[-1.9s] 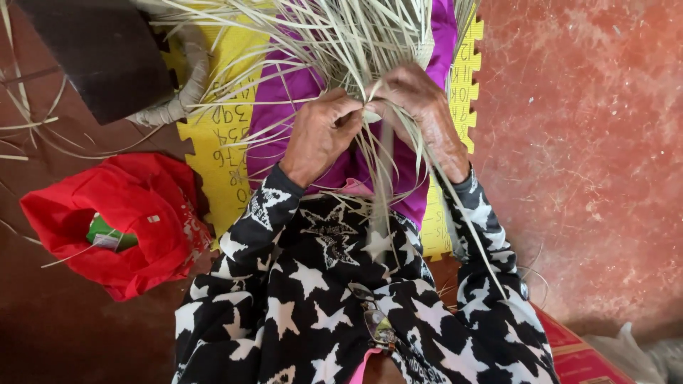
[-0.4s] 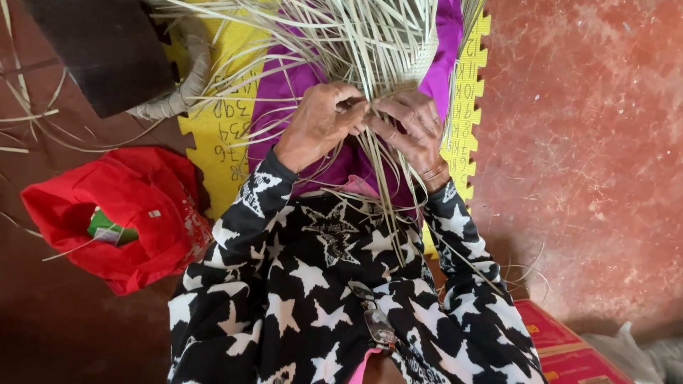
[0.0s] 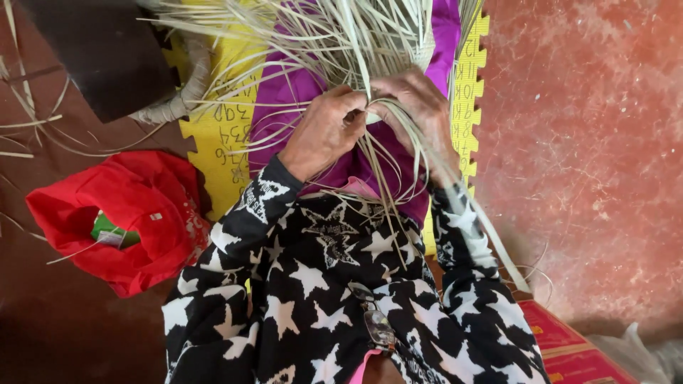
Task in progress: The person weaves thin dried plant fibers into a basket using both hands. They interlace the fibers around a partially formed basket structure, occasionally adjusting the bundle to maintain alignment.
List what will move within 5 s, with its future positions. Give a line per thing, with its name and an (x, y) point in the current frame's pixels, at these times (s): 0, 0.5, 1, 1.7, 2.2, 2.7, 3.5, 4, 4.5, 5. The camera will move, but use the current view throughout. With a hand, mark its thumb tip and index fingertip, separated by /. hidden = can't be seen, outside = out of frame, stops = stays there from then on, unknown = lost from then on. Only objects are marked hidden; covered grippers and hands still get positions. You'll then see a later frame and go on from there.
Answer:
left hand: (363, 116)/(364, 116) (357, 104)/(363, 108) (364, 109)/(365, 112) (366, 107)/(364, 111) (358, 107)/(367, 107) (374, 110)/(375, 104) (363, 109)/(377, 104) (375, 102)/(376, 105) (371, 96)/(377, 94) (381, 107)/(366, 109)
right hand: (375, 100)/(378, 82) (387, 121)/(372, 111) (379, 117)/(377, 111) (364, 117)/(362, 118) (387, 121)/(384, 118) (387, 107)/(379, 97) (389, 110)/(384, 107) (395, 82)/(391, 75) (395, 108)/(398, 104) (390, 75)/(381, 73)

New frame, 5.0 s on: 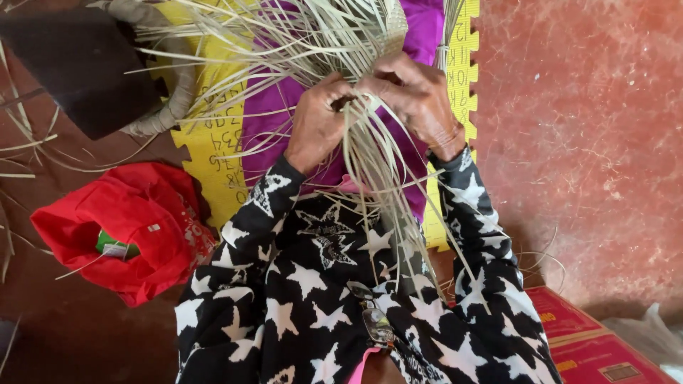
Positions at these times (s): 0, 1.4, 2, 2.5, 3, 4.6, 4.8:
partially woven straw basket with loose fibers: (352, 43) (347, 40) (354, 45) (356, 47) (345, 61) (344, 49) (339, 48)
left hand: (365, 106)/(350, 109) (369, 113)/(363, 104) (363, 90)/(362, 98) (357, 94)/(367, 88) unknown
right hand: (369, 74)/(359, 72) (356, 89)/(363, 80) (399, 136)/(397, 140) (372, 129)/(368, 147) (357, 123)/(363, 154) (363, 85)/(354, 70) (358, 93)/(348, 80)

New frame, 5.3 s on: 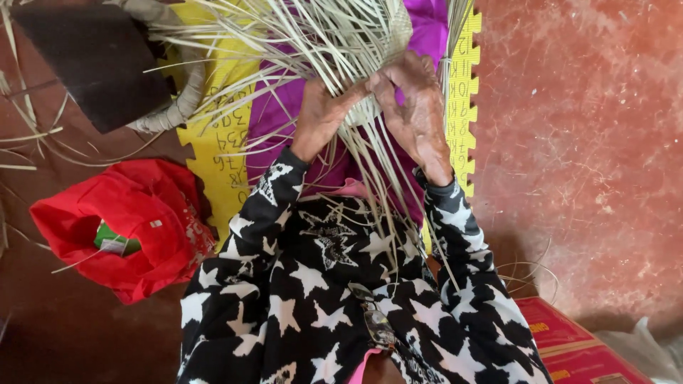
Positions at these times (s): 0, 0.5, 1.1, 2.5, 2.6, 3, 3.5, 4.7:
partially woven straw basket with loose fibers: (356, 51) (360, 53) (357, 61) (360, 65) (360, 65) (362, 66) stops
left hand: (371, 90)/(364, 94) (344, 104)/(329, 104) (344, 109)/(339, 109) (349, 118)/(346, 119) (345, 115)/(343, 121) (346, 123)/(343, 139) (350, 120)/(358, 118) (351, 124)/(365, 121)
right hand: (392, 100)/(375, 92) (305, 207)/(274, 170) (370, 84)/(371, 76) (359, 93)/(372, 89) (359, 94)/(372, 91) (366, 89)/(376, 90) (392, 109)/(407, 85) (366, 119)/(359, 115)

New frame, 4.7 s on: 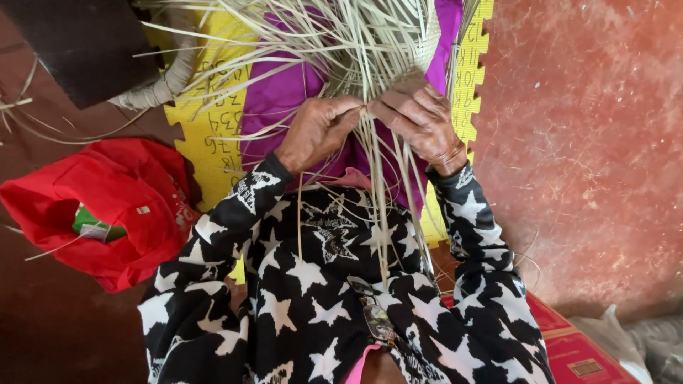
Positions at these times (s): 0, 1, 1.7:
left hand: (358, 114)/(374, 111) (361, 115)/(359, 114) (363, 119)/(367, 125)
right hand: (377, 111)/(368, 105) (379, 113)/(376, 111) (378, 125)/(368, 112)

